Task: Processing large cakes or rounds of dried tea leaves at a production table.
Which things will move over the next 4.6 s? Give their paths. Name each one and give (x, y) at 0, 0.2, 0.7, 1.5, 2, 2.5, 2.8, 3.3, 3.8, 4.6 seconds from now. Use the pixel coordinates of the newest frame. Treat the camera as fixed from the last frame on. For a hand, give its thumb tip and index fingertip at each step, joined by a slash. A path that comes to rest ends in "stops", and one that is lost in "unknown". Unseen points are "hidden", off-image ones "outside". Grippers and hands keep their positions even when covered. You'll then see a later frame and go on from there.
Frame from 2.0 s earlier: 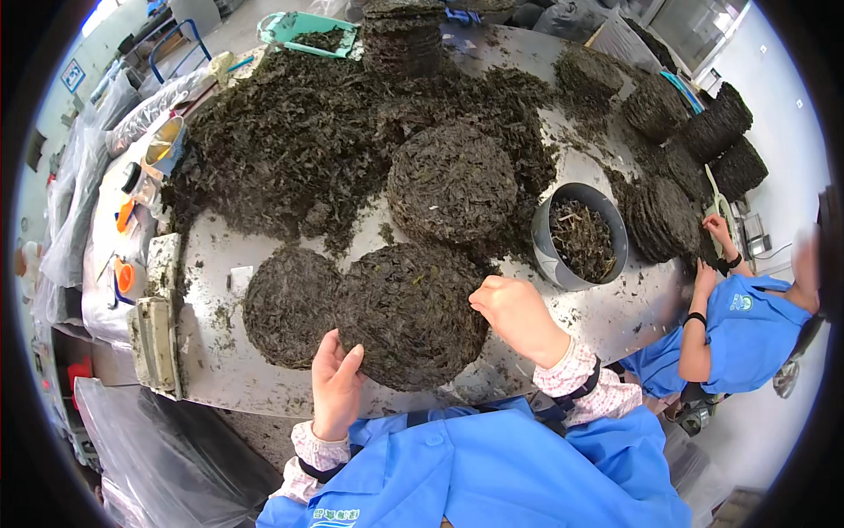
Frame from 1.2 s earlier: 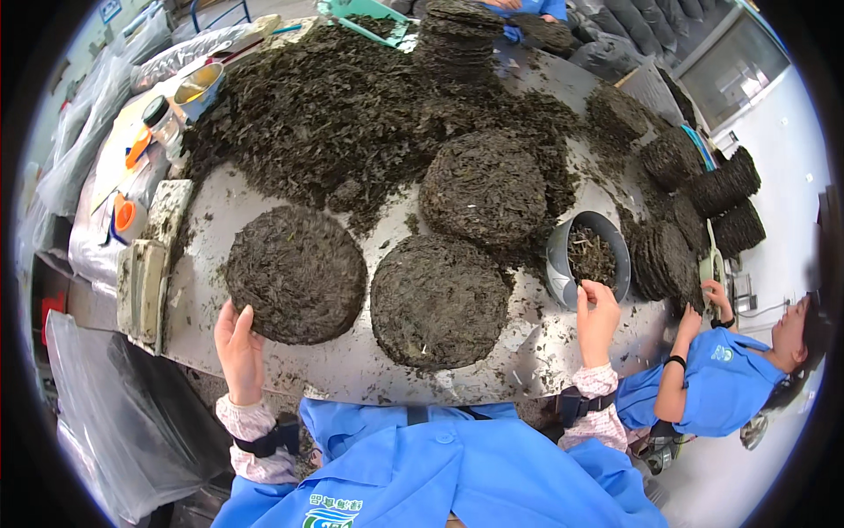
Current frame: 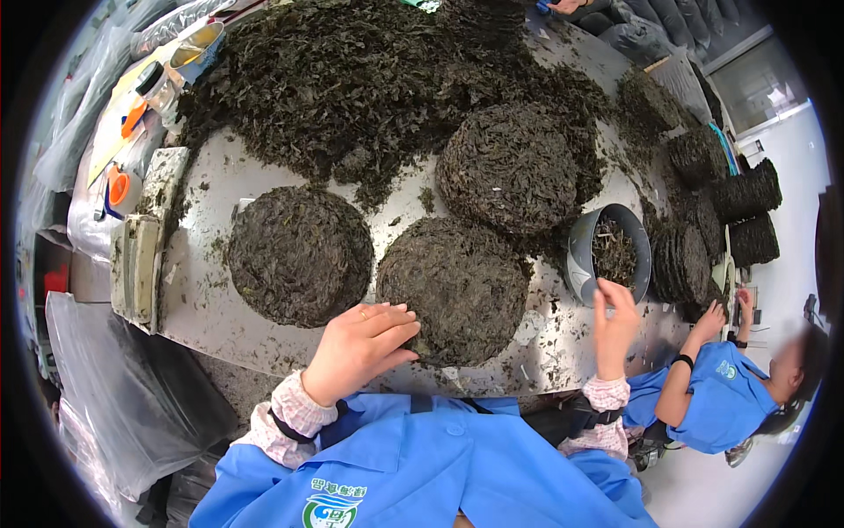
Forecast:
round dark dried leaf cake: (452, 290) (456, 293) (443, 299) (441, 301) (438, 300) (298, 254) (298, 254) (298, 254) hidden hidden
round dark dried leaf cake: hidden hidden hidden hidden hidden (448, 294) (448, 294) (432, 299) (324, 253) (298, 250)
round dark dried leaf cake: hidden hidden hidden hidden hidden hidden hidden hidden (446, 302) (402, 251)
left hand: (408, 357)/(415, 328) (373, 339)/(374, 317) (364, 316)/(370, 314) (386, 326)/(380, 313) (374, 327)/(367, 310) (342, 335)/(327, 316) (428, 371)/(430, 340) (344, 302)/(354, 290) (264, 297)/(259, 271) (365, 336)/(354, 308)
right hand: (600, 292)/(603, 283) (559, 291)/(563, 283) (531, 302)/(532, 293) (465, 286)/(465, 281) (497, 241)/(496, 238) (560, 282)/(561, 276) (525, 288)/(522, 279) (515, 295)/(515, 280) (522, 278)/(524, 271) (517, 300)/(516, 291)

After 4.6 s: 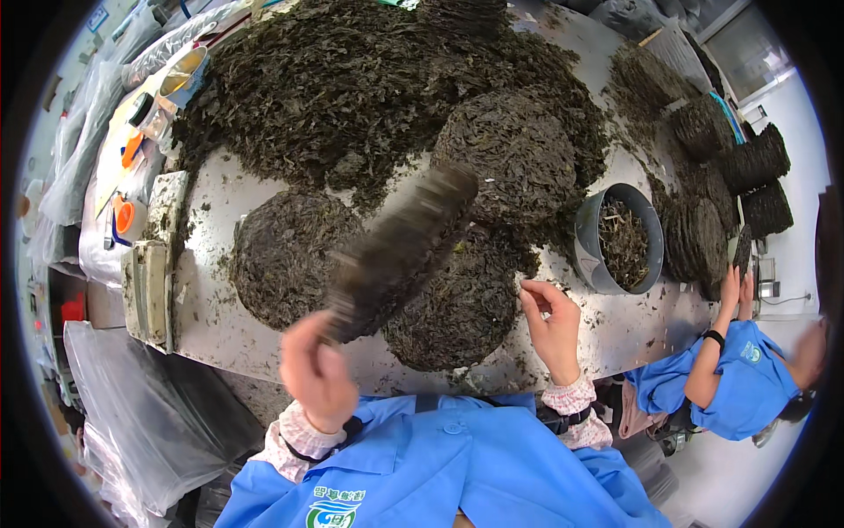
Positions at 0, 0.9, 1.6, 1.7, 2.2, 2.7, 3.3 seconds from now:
round dark dried leaf cake: (400, 253) (448, 323) (389, 293) (310, 257) (299, 264) (299, 264) hidden
round dark dried leaf cake: hidden hidden hidden (449, 301) (443, 326) (443, 325) (279, 263)
left hand: (365, 341)/(353, 314) (387, 349)/(382, 323) (308, 332)/(297, 303) (256, 315)/(246, 287) (380, 337)/(374, 311) (379, 338)/(373, 313) (315, 338)/(310, 321)
right hand: (525, 293)/(523, 284) (475, 273)/(474, 264) (631, 261)/(632, 254) (628, 272)/(630, 262) (479, 278)/(480, 269) (506, 253)/(507, 251) (522, 322)/(523, 314)

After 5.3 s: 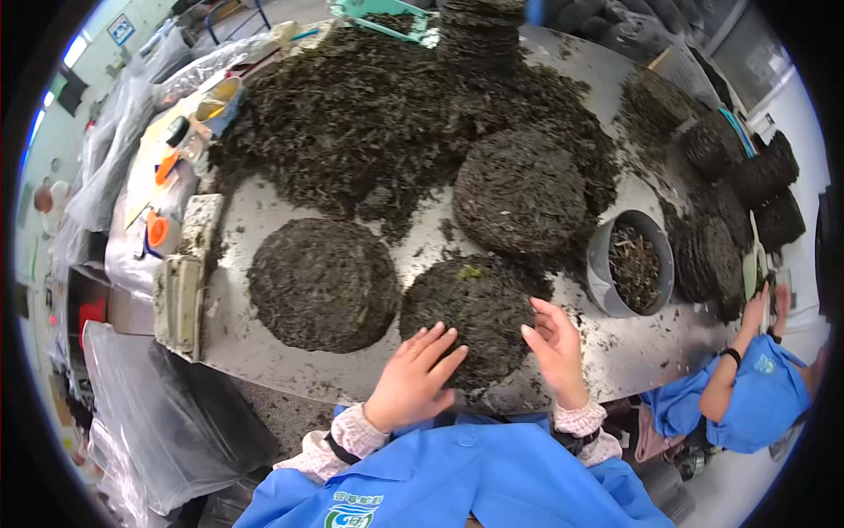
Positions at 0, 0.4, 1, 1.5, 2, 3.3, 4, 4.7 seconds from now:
round dark dried leaf cake: (468, 318) (443, 306) (465, 329) (303, 260) (326, 281) stops
left hand: (449, 389)/(467, 349) (391, 350)/(394, 329) (416, 351)/(414, 324) (299, 351)/(277, 324) (439, 396)/(446, 371) (473, 402)/(484, 359) (401, 343)/(404, 323) (417, 352)/(411, 321)
right hand: (529, 329)/(535, 303) (540, 334)/(539, 314) (538, 336)/(541, 318) (540, 343)/(541, 329) (501, 382)/(502, 377) (612, 313)/(612, 299) (540, 336)/(540, 327) (516, 376)/(520, 373)

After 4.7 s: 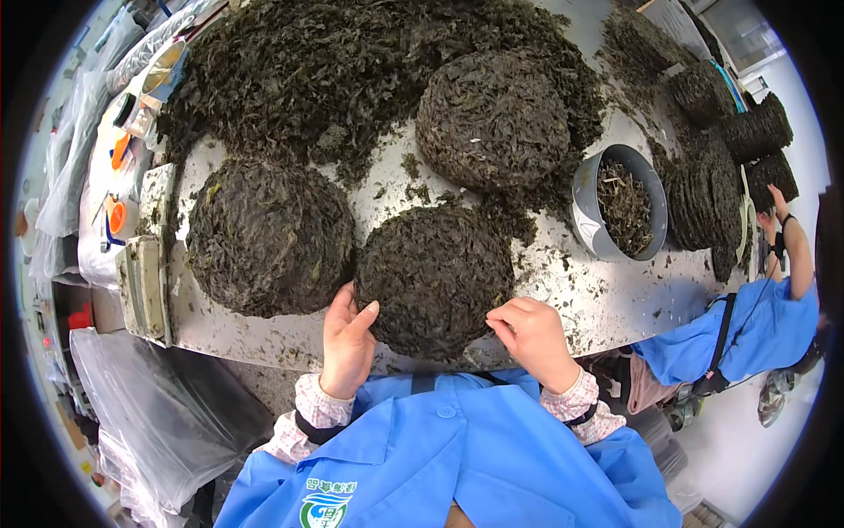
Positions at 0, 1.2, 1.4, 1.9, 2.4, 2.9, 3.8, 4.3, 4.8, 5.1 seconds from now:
round dark dried leaf cake: (434, 281) (431, 281) (431, 280) (235, 238) (249, 239) stops
round dark dried leaf cake: hidden hidden hidden (444, 277) (444, 277) (447, 268) (422, 275) (432, 274) stops
left hand: (376, 304)/(368, 270) (375, 304)/(366, 272) (374, 306)/(366, 274) (183, 289)/(173, 270) (443, 356)/(450, 311) (433, 348)/(438, 297) (373, 299)/(372, 269) (374, 297)/(371, 268) (373, 299)/(369, 271) (368, 304)/(368, 272)
right hand: (492, 323)/(495, 320) (503, 285)/(505, 285) (609, 243)/(610, 241) (576, 249)/(580, 237) (524, 278)/(521, 261) (532, 277)/(524, 260) (470, 264)/(471, 255) (517, 280)/(518, 277) (583, 250)/(583, 247) (597, 241)/(601, 228)

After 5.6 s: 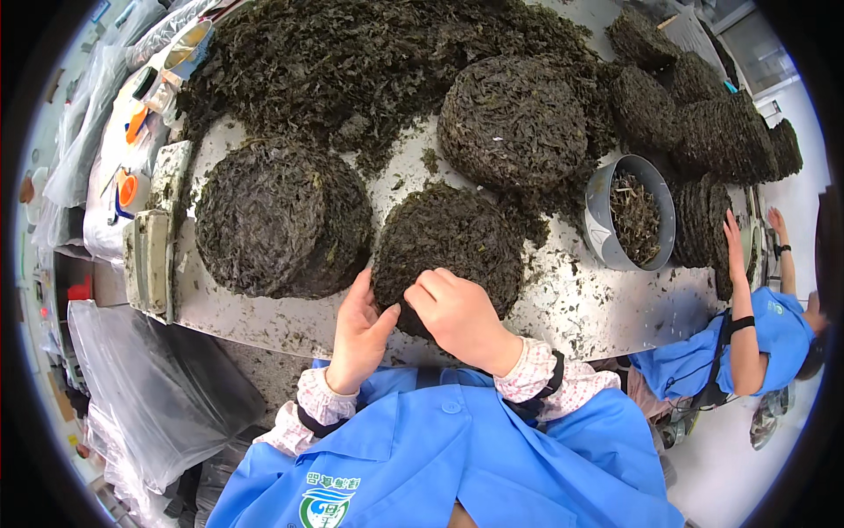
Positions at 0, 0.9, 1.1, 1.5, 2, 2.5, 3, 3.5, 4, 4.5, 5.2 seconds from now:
round dark dried leaf cake: (447, 260) (515, 260) (512, 262) (234, 186) (251, 209) stops
round dark dried leaf cake: hidden (455, 272) (455, 272) (455, 272) (455, 272) (455, 272) (455, 272) (442, 232) (440, 261) (449, 266) (452, 270)
left hand: (398, 308)/(383, 257) (453, 298)/(446, 263) (464, 285)/(454, 255) (187, 266)/(175, 241) (421, 344)/(440, 305) (416, 342)/(437, 305) (420, 342)/(438, 304) (372, 304)/(385, 264) (384, 289)/(390, 263) (409, 303)/(404, 264) (406, 283)/(411, 261)
right hand: (419, 310)/(417, 301) (619, 273)/(620, 274) (632, 262)/(636, 252) (481, 336)/(483, 330) (476, 344)/(476, 338) (506, 329)/(508, 320) (561, 299)/(563, 299) (503, 300)/(523, 269) (487, 273)/(488, 262) (422, 267)/(422, 266) (597, 246)/(604, 233)

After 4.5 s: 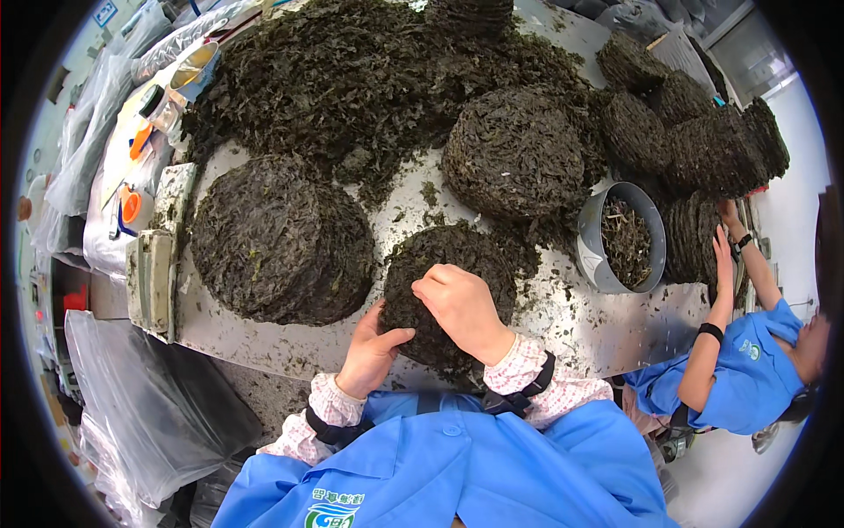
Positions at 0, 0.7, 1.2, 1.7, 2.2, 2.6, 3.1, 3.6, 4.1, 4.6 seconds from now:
round dark dried leaf cake: (448, 294) (451, 298) (452, 301) (451, 295) (256, 226) (277, 234) (283, 222) hidden hidden hidden
stack of round dried leaf cakes: (282, 243) (282, 243) (282, 243) (282, 243) (282, 243) (273, 246) (264, 244) (169, 289) (155, 306) (186, 304)
left hand: (411, 330)/(405, 293) (408, 311)/(412, 290) (404, 308)/(417, 305) (404, 301)/(411, 293) (217, 276)/(205, 249) (209, 239)/(210, 220) (230, 254)/(226, 232) (177, 303)/(194, 281) (182, 356)/(191, 306) (228, 361)/(202, 318)
right hand: (424, 295)/(424, 295) (590, 271)/(596, 259) (430, 307)/(429, 301) (634, 265)/(637, 257) (517, 275)/(518, 263) (382, 231)/(384, 219) (371, 193)/(372, 218) (270, 250)/(275, 205) (267, 271)/(280, 213) (255, 293)/(291, 229)

